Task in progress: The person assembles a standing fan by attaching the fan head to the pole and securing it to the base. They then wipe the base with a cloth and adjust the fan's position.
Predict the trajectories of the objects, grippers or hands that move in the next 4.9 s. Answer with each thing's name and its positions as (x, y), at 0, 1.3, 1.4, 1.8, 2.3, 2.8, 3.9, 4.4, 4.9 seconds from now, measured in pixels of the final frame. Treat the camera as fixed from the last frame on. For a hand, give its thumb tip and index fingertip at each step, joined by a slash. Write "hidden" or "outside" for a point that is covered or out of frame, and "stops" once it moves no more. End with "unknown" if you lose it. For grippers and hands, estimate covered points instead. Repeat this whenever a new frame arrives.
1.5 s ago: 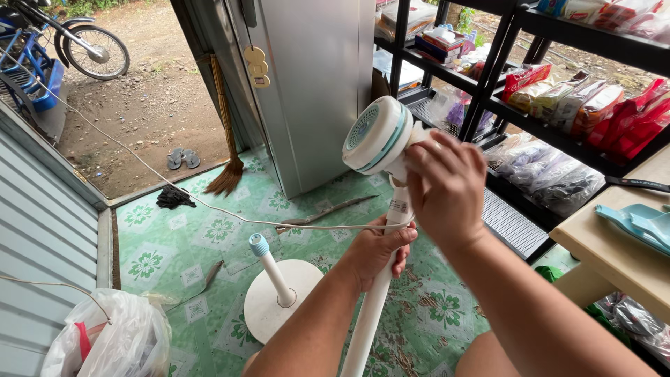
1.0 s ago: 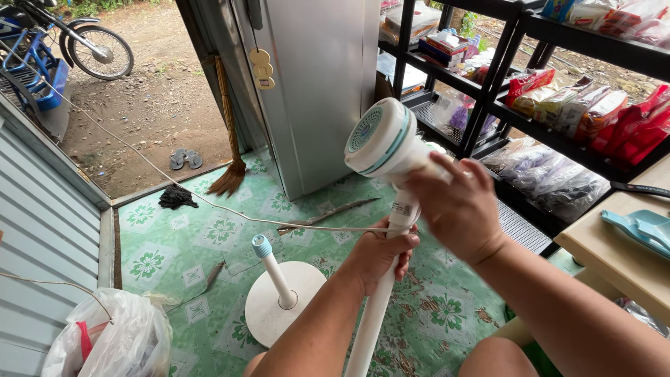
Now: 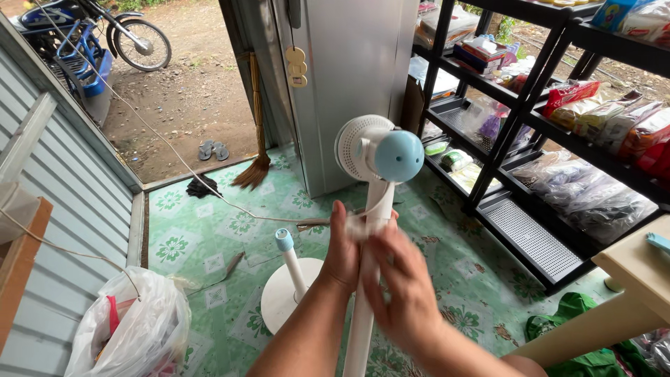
white and blue fan head on pole: (380, 188) (344, 174) (342, 172) (366, 180) (357, 192) (351, 195) (369, 192) (378, 194) (380, 192)
white wiping cloth: (359, 227) (358, 311) (360, 318) (382, 198) (366, 233) (352, 268) (359, 215) (415, 157) (421, 158)
left hand: (331, 200)/(390, 214) (350, 189)/(352, 187) (349, 188)/(351, 188) (350, 204)/(368, 194) (342, 213)/(365, 216) (348, 203)/(360, 227) (354, 210)/(379, 225) (356, 201)/(384, 221) (357, 199)/(381, 223)
right hand: (371, 282)/(371, 252) (353, 329)/(353, 316) (354, 336)/(355, 322) (376, 220)/(379, 218) (355, 296)/(361, 268) (335, 341)/(353, 284) (341, 287)/(362, 231) (384, 224)/(414, 169) (384, 237)/(417, 172)

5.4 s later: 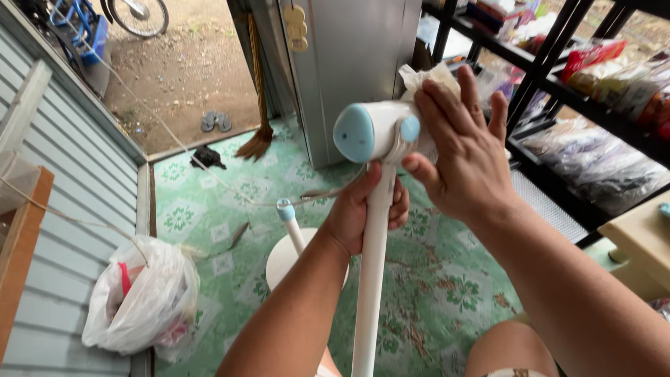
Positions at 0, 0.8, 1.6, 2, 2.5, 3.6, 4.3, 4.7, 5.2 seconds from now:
white and blue fan head on pole: (392, 154) (395, 159) (429, 108) (427, 133) (405, 120) (410, 146) (402, 134) (393, 135) (398, 144)
white wiping cloth: (429, 81) (383, 92) (376, 112) (388, 145) (436, 83) (459, 95) hidden hidden hidden
left hand: (371, 162)/(392, 196) (395, 162)/(403, 193) (433, 184)/(432, 188) (429, 179)/(438, 179) (421, 164)/(397, 154) (429, 195)/(416, 174) (402, 177)/(378, 141) (397, 181)/(370, 142) (399, 186)/(370, 144)
right hand: (411, 156)/(427, 92) (398, 84)/(416, 118) (375, 154)/(363, 129) (418, 175)/(401, 163) (479, 79)/(464, 59) (474, 131)/(447, 97) (468, 164)/(459, 113) (523, 86)/(504, 67) (530, 121)/(510, 90)

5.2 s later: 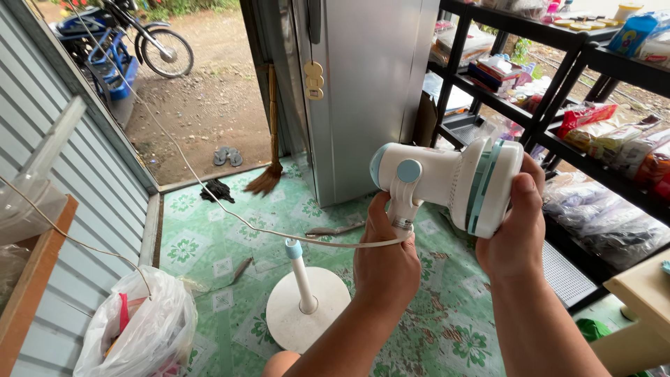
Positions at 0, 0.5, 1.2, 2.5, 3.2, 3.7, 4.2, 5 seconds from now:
white and blue fan head on pole: (408, 192) (406, 189) (388, 184) (388, 185) (404, 191) (407, 191) (402, 191) (412, 191)
white wiping cloth: hidden hidden (416, 233) (408, 216) (423, 207) (427, 213) (425, 219) (429, 219)
left hand: (407, 230)/(382, 191) (409, 230)/(382, 186) (400, 223)/(381, 208) (407, 219)/(394, 209) (416, 229)/(406, 200) (421, 233)/(409, 203) (417, 233)/(404, 202) (422, 235)/(411, 202)
right hand: (527, 180)/(508, 150) (540, 192)/(504, 168) (431, 214)/(416, 214) (427, 210)/(421, 201) (425, 221)/(423, 212) (436, 227)/(434, 209) (433, 220)/(440, 208) (439, 214)/(443, 205)

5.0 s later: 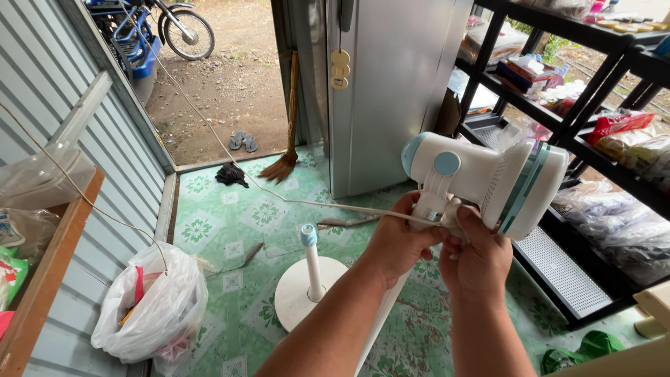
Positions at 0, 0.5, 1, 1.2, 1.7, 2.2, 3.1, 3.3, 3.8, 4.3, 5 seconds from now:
white and blue fan head on pole: (439, 186) (442, 186) (440, 185) (453, 193) (461, 196) (431, 184) (444, 191) (440, 189) (428, 183) (427, 182) (430, 188)
white wiping cloth: (455, 217) (468, 215) (457, 203) (462, 211) (478, 213) (449, 200) (461, 211) hidden hidden hidden (448, 206)
left hand: (446, 232)/(436, 198) (451, 233)/(438, 202) (447, 228)/(435, 203) (456, 238)/(443, 207) (464, 242)/(447, 201) (438, 225)/(431, 199) (455, 241)/(438, 214) (457, 230)/(438, 206) (440, 227)/(429, 207) (434, 243)/(431, 213) (439, 236)/(419, 215)
right hand: (466, 212)/(471, 203) (464, 212)/(477, 205) (460, 217)/(461, 207) (473, 207)/(472, 207) (479, 218)/(482, 211) (429, 229)/(449, 201) (449, 227)/(470, 204) (443, 226)/(458, 203) (433, 222)/(445, 193) (454, 209)/(462, 200) (447, 219)/(452, 199)

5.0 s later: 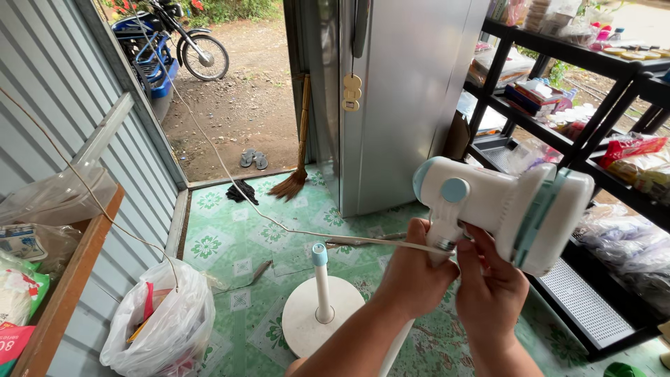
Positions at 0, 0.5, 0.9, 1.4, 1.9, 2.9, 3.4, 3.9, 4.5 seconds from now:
white and blue fan head on pole: (447, 213) (455, 211) (448, 212) (447, 213) (435, 208) (401, 207) (402, 214) (405, 208) (427, 213)
white wiping cloth: (466, 231) (472, 230) hidden hidden hidden (458, 219) (483, 211) (429, 234) hidden
left hand: (457, 261)/(436, 239) (466, 256)/(439, 229) (456, 262)/(437, 233) (455, 265)/(437, 236) (447, 250)/(427, 233) (422, 250)/(415, 228) (422, 267)/(418, 246) (416, 257)/(420, 231) (440, 276)/(435, 260)
right hand: (465, 245)/(470, 224) (471, 259)/(479, 237) (473, 243)/(470, 225) (493, 231)/(506, 223) (525, 228)/(513, 211) (453, 217)/(469, 207) (486, 217)/(488, 206) (424, 236)/(428, 217) (444, 223)/(466, 159)

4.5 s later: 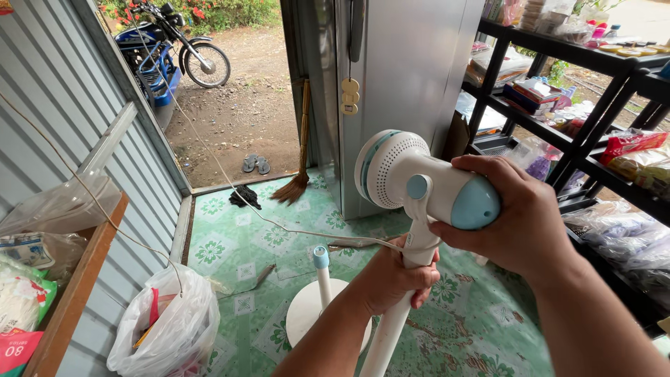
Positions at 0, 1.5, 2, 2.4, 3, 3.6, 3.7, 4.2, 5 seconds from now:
white and blue fan head on pole: (422, 215) (402, 211) (412, 215) (409, 212) (406, 212) (416, 219) (417, 220) (419, 216) (426, 218)
white wiping cloth: hidden (427, 225) (431, 228) (426, 226) (435, 220) (438, 230) (439, 232) (440, 254) (448, 241)
left hand: (436, 277)/(431, 261) (417, 263)/(411, 251) (427, 269)/(420, 255) (424, 266)/(420, 264) (418, 270)/(412, 256) (429, 273)/(423, 260) (433, 275)/(425, 261) (442, 274)/(436, 259) (437, 279)/(434, 267)
right hand: (438, 225)/(458, 161) (430, 232)/(435, 206) (436, 229)/(431, 214) (426, 235)/(420, 238) (443, 219)/(443, 218) (443, 235)/(439, 231) (443, 237)/(436, 228) (455, 247)/(429, 232) (456, 254)/(444, 228)

